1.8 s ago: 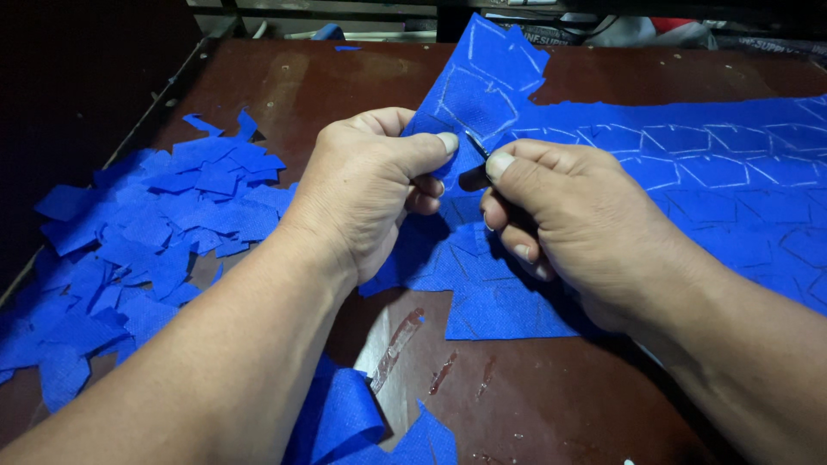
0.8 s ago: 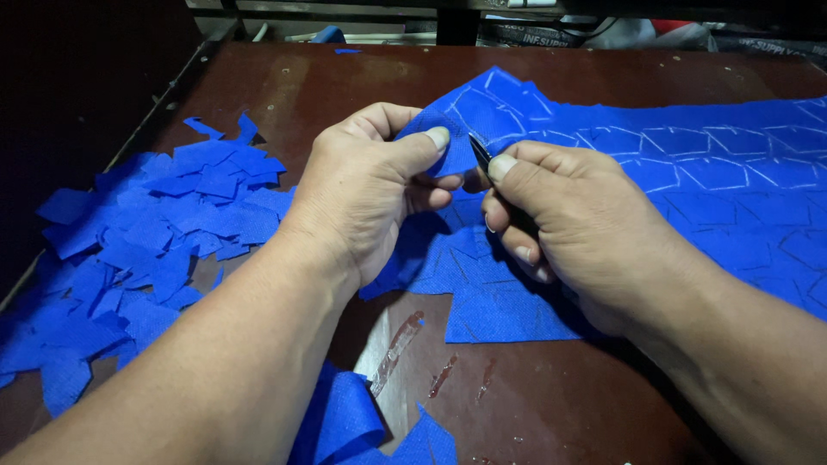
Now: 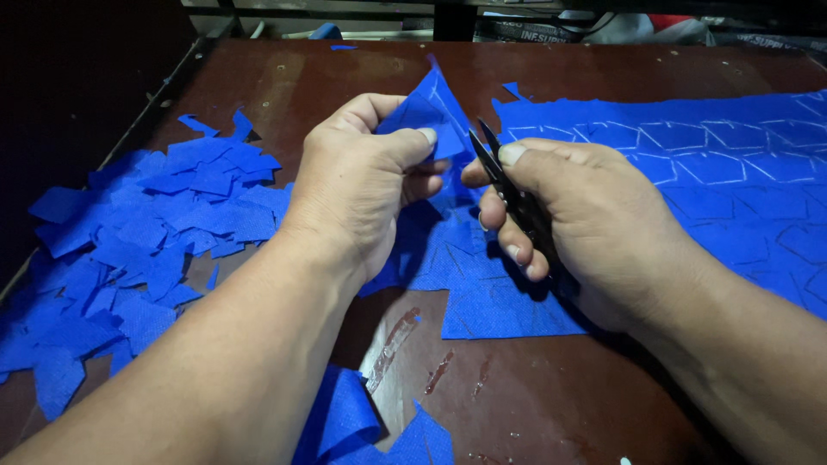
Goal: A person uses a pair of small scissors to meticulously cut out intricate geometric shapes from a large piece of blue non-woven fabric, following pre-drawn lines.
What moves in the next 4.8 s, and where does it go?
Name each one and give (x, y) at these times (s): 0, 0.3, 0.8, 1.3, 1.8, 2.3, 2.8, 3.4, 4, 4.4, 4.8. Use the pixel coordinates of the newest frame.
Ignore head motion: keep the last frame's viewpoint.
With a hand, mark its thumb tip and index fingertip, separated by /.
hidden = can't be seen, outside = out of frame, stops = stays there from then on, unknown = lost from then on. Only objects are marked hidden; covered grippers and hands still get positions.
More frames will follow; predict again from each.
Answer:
small black scissors: (519, 204) (510, 205) (497, 210) (501, 208) (495, 208) (494, 209) (496, 204) (508, 201) (517, 201) stops
blue fabric strip with chalk outlines: (434, 114) (452, 107) (470, 128) (476, 122) (486, 129) (488, 130) (473, 108) (448, 93) (434, 119) (434, 112) (444, 113)
left hand: (435, 138)/(428, 117) (432, 138)/(425, 113) (421, 149)/(435, 130) (423, 117)/(410, 118) (434, 124)/(426, 126) (437, 126)/(438, 125) (428, 127)/(401, 127) (442, 134)/(413, 114) (458, 134)/(445, 131) (461, 141)/(452, 124) (457, 138)/(453, 131)
right hand: (504, 151)/(469, 178) (491, 151)/(459, 183) (474, 167)/(450, 197) (478, 156)/(449, 191) (474, 165)/(447, 198) (472, 164)/(445, 199) (478, 161)/(455, 190) (490, 152)/(483, 207) (497, 143)/(489, 197) (498, 144)/(466, 167) (498, 143)/(466, 168)

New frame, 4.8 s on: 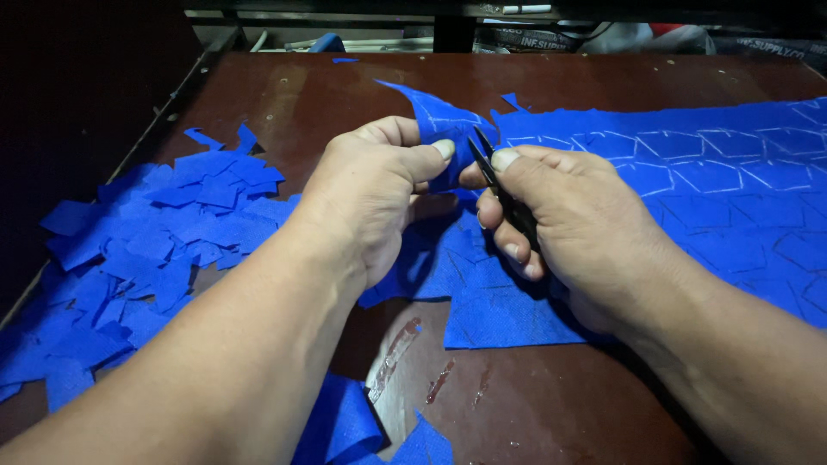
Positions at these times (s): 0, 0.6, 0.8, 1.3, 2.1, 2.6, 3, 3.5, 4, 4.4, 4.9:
blue fabric strip with chalk outlines: (443, 127) (445, 125) (446, 136) (448, 134) (447, 129) (444, 129) (457, 116) (468, 134) (474, 134) (482, 138) (487, 133)
left hand: (456, 151)/(452, 144) (467, 156)/(469, 140) (464, 154)/(458, 157) (464, 154)/(452, 158) (460, 141)/(466, 159) (457, 143)/(460, 159) (445, 164)/(453, 136) (438, 145)/(426, 129) (441, 149)/(428, 138) (450, 157)/(435, 144) (453, 158)/(437, 143)
right hand: (496, 156)/(466, 180) (497, 158)/(467, 185) (493, 163)/(467, 187) (488, 165)/(466, 187) (484, 167)/(466, 190) (483, 172)/(466, 189) (501, 155)/(469, 182) (489, 174)/(479, 217) (487, 170)/(485, 225) (483, 172)/(486, 227) (485, 170)/(485, 219)

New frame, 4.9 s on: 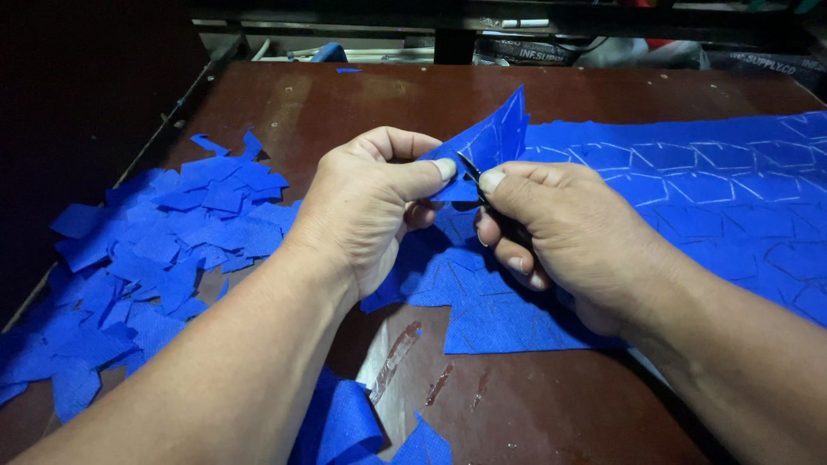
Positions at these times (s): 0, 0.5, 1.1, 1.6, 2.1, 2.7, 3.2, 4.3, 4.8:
small black scissors: (504, 223) (502, 223) (498, 221) (499, 218) (533, 205) (528, 210) (503, 218) stops
blue fabric strip with chalk outlines: (486, 143) (486, 145) (508, 142) (505, 136) (479, 155) stops
small blue fabric cutout: hidden hidden hidden (456, 179) (491, 227) (452, 143) (448, 149) (450, 152) (453, 161)
left hand: (453, 167)/(438, 152) (456, 173)/(438, 156) (464, 180)/(446, 164) (468, 179)/(450, 171) (485, 211)/(480, 153) (435, 138)/(432, 151) (446, 144)/(433, 154) (448, 147)/(437, 155) (458, 156)/(445, 167)
right hand: (484, 178)/(484, 226) (482, 179)/(485, 227) (481, 177)/(482, 214) (481, 177)/(485, 205) (487, 188)/(500, 175) (513, 156)/(473, 171) (482, 175)/(462, 194) (479, 174)/(464, 195) (481, 168)/(492, 206)

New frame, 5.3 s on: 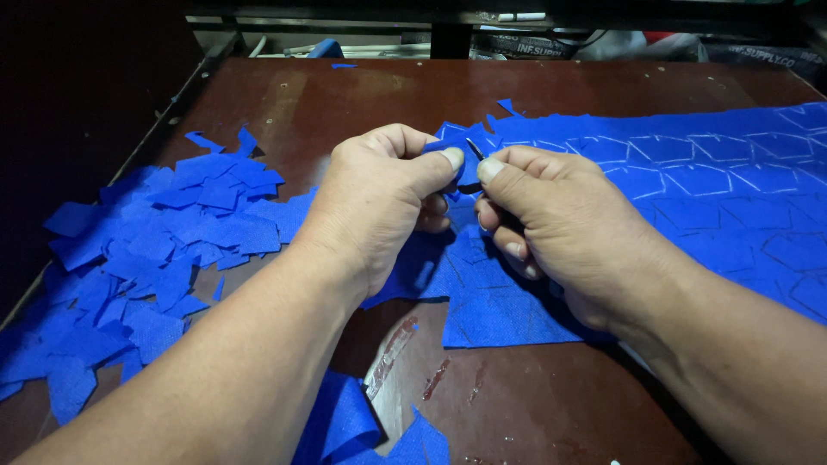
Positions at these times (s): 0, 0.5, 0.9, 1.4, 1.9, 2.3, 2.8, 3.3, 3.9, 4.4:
small black scissors: (503, 212) (507, 211) (531, 197) (513, 214) (500, 214) (501, 215) (503, 212) (505, 214) (527, 202) (513, 212)
small blue fabric cutout: (454, 159) (456, 162) (463, 184) (435, 143) (444, 150) (444, 151) (453, 156) (459, 160) (441, 125) (402, 170)
left hand: (461, 154)/(445, 165) (462, 157)/(449, 162) (467, 191)/(464, 150) (438, 134)/(417, 149) (451, 147)/(433, 157) (452, 146)/(434, 157) (464, 156)/(439, 168) (471, 160)/(440, 172) (443, 142)/(438, 136) (405, 149)/(408, 151)
right hand: (480, 164)/(486, 194) (483, 158)/(496, 188) (482, 183)/(491, 168) (495, 164)/(460, 181) (481, 163)/(474, 196) (479, 167)/(479, 200) (481, 156)/(486, 212) (483, 163)/(492, 196) (518, 144)/(484, 151) (503, 152)/(465, 167)

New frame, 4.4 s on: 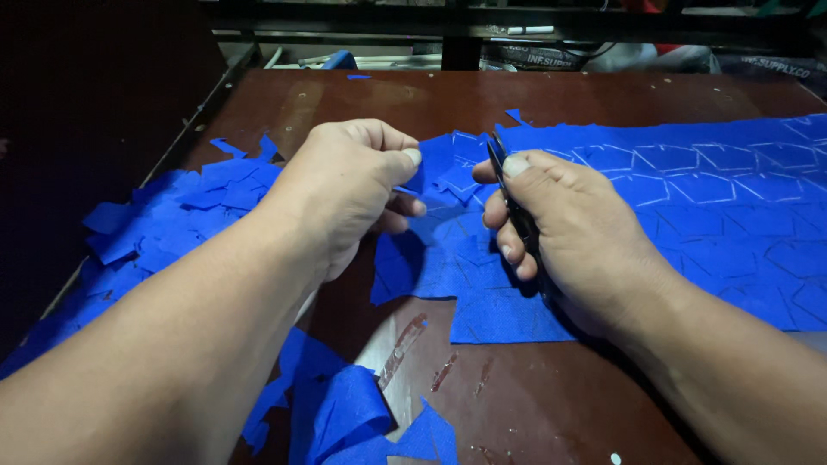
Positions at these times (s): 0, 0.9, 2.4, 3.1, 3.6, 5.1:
small black scissors: (519, 216) (499, 224) (516, 207) (533, 208) (543, 208) (508, 224)
blue fabric strip with chalk outlines: (461, 161) (461, 161) (461, 161) (461, 161) (461, 161) (417, 121)
small blue fabric cutout: (413, 174) (440, 183) hidden hidden hidden hidden
left hand: (417, 155)/(420, 157) (440, 178)/(430, 184) (186, 219)/(210, 167) (407, 206)/(415, 191) (466, 134)/(417, 145) (435, 136)/(405, 164)
right hand: (509, 158)/(474, 173) (476, 177)/(467, 204) (502, 152)/(477, 172) (522, 148)/(493, 166) (541, 142)/(505, 162) (495, 172)/(466, 188)

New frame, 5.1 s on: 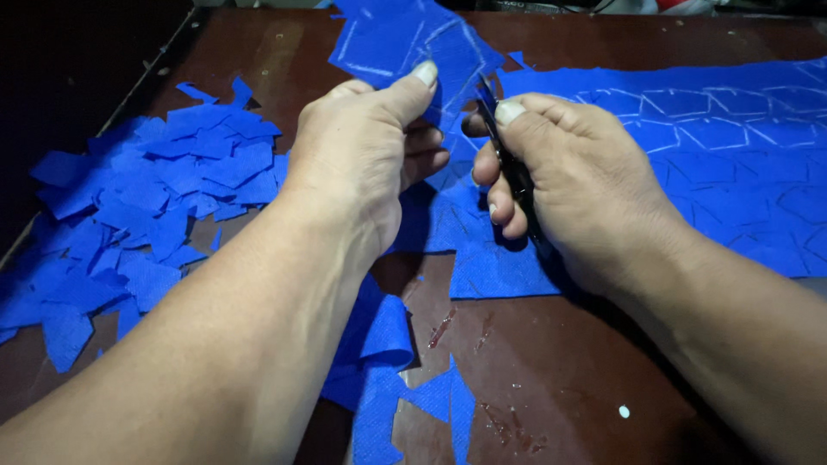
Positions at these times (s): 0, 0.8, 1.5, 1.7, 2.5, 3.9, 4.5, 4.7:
blue fabric strip with chalk outlines: (413, 49) (424, 62) (413, 59) (407, 62) (402, 61) (416, 70) (427, 72) (428, 73)
left hand: (433, 67)/(400, 100) (456, 94)/(438, 113) (441, 90)/(426, 106) (433, 90)/(416, 111) (432, 90)/(406, 111) (456, 104)/(437, 113) (465, 112)/(446, 117) (467, 116)/(448, 119)
right hand: (501, 107)/(468, 129) (510, 102)/(499, 135) (515, 96)/(477, 117) (518, 96)/(484, 116) (494, 106)/(466, 138) (494, 102)/(501, 155) (501, 101)/(506, 144) (502, 100)/(510, 148)

